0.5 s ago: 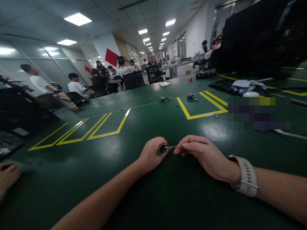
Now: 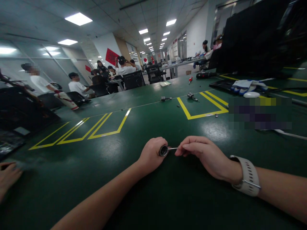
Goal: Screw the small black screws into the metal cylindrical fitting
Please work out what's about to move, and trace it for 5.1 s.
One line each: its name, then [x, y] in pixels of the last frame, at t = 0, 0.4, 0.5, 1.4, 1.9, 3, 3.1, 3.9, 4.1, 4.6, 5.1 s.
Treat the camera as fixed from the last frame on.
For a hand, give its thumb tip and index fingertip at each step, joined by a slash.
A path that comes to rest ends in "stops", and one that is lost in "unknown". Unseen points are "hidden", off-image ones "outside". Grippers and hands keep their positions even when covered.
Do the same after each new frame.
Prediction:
metal cylindrical fitting: [164, 151] [163, 149] [163, 149] [166, 150] [164, 148] [161, 146] [162, 146] [161, 147] [160, 146] [161, 147] [163, 150]
purple-handled screwdriver: [183, 148] [190, 148] [190, 150] [190, 152] [192, 151] [190, 152] [190, 153] [186, 148] [183, 147] stops
right hand: [183, 147]/[179, 152] [183, 148]/[177, 153] [183, 149]/[177, 154] [181, 151]/[177, 157] [185, 150]/[184, 158] [180, 152]/[176, 157] [179, 154]/[175, 157] [179, 148]/[175, 154] [179, 147]/[174, 151] stops

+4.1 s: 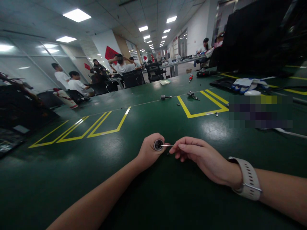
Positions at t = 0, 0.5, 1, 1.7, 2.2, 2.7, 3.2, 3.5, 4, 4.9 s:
metal cylindrical fitting: [158, 145] [160, 146] [162, 149] [159, 144] [159, 144] [159, 145] [160, 147] [160, 146] [159, 143] [146, 133]
purple-handled screwdriver: [181, 146] [181, 145] [181, 147] [183, 146] [187, 145] [182, 145] [181, 146] [181, 145] [189, 142] [185, 191]
left hand: [167, 145]/[162, 147] [167, 145]/[163, 148] [167, 147]/[165, 150] [166, 144]/[162, 146] [166, 145]/[163, 141] [167, 145]/[162, 147] [165, 145]/[164, 148] [165, 143]/[163, 147] [163, 141]/[162, 145] [154, 131]/[149, 130]
right hand: [178, 146]/[173, 150] [179, 146]/[175, 149] [180, 146]/[175, 150] [184, 143]/[183, 150] [179, 147]/[173, 148] [179, 146]/[172, 149] [179, 145]/[175, 149] [180, 144]/[176, 148] [186, 140]/[184, 147] [186, 192]/[173, 199]

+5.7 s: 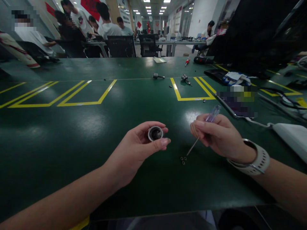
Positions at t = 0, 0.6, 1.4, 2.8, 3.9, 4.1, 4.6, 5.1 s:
metal cylindrical fitting: [155, 134] [159, 138] [160, 141] [159, 144] [157, 142] [157, 142] stops
purple-handled screwdriver: [204, 129] [199, 136] [212, 158] [205, 172] [208, 139] [208, 140] [201, 151] [205, 172]
left hand: [170, 139]/[166, 127] [164, 143]/[165, 129] [164, 147]/[166, 131] [164, 149]/[167, 134] [162, 144]/[164, 133] [162, 144]/[164, 133] [162, 143]/[162, 131] [164, 144]/[163, 134]
right hand: [193, 121]/[202, 136] [186, 138]/[197, 150] [191, 158]/[184, 162] [184, 169]/[177, 170] [193, 138]/[200, 156] [190, 142]/[199, 159] [184, 149]/[190, 161] [186, 167]/[180, 170]

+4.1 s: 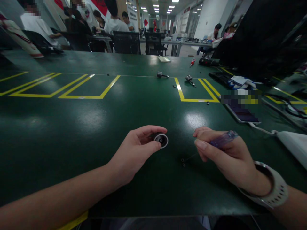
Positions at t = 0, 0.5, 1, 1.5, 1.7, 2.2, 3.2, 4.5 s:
purple-handled screwdriver: [216, 142] [208, 153] [213, 176] [204, 183] [205, 184] [205, 187] [208, 144] [200, 151]
left hand: [166, 143]/[168, 131] [165, 142]/[166, 130] [168, 144]/[167, 133] [170, 145]/[170, 137] [168, 144]/[169, 136] [168, 143]/[169, 136] [166, 143]/[167, 132] [167, 137]/[162, 128]
right hand: [196, 143]/[205, 161] [190, 150]/[194, 163] [192, 169]/[186, 172] [181, 170]/[180, 174] [184, 172]/[181, 176] [183, 173]/[180, 178] [191, 143]/[201, 161] [185, 153]/[189, 165]

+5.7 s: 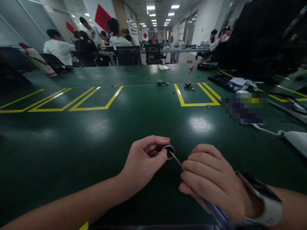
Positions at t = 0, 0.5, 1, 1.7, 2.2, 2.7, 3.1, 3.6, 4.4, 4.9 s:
metal cylindrical fitting: [169, 151] [168, 152] [167, 151] [154, 122] [148, 117] [152, 124] [151, 122] [151, 122] [152, 125] [152, 125]
purple-handled screwdriver: [202, 199] [202, 202] [203, 200] [198, 124] [177, 124] [171, 130] [174, 124] [170, 118] [174, 128] [177, 125]
left hand: [170, 151]/[172, 144] [169, 150]/[172, 145] [169, 149]/[171, 144] [156, 128]/[156, 118] [158, 120]/[151, 120] [156, 123]/[153, 126] [156, 122]/[153, 124] [156, 122]/[153, 124] [156, 124]/[153, 127] [156, 125]/[154, 128]
right hand: [182, 185]/[184, 185] [182, 186]/[184, 188] [181, 184]/[183, 185] [183, 122]/[178, 130] [167, 121]/[163, 123] [163, 129]/[160, 131] [166, 123]/[162, 126] [170, 116]/[166, 120] [167, 125]/[162, 129] [170, 123]/[165, 128]

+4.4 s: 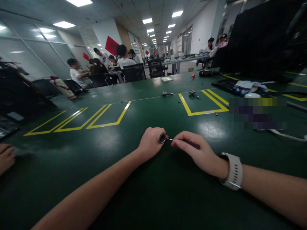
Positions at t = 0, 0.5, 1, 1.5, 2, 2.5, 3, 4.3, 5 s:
purple-handled screwdriver: [185, 142] [187, 139] [182, 137] [183, 138] [186, 138] [188, 138] [186, 143] [183, 138] [185, 136]
right hand: [177, 140]/[173, 144] [180, 137]/[176, 142] [181, 134]/[179, 138] [183, 134]/[182, 139] [184, 135]/[184, 141] [180, 136]/[177, 141] [177, 142]/[175, 147] [181, 136]/[179, 142] [180, 135]/[178, 140]

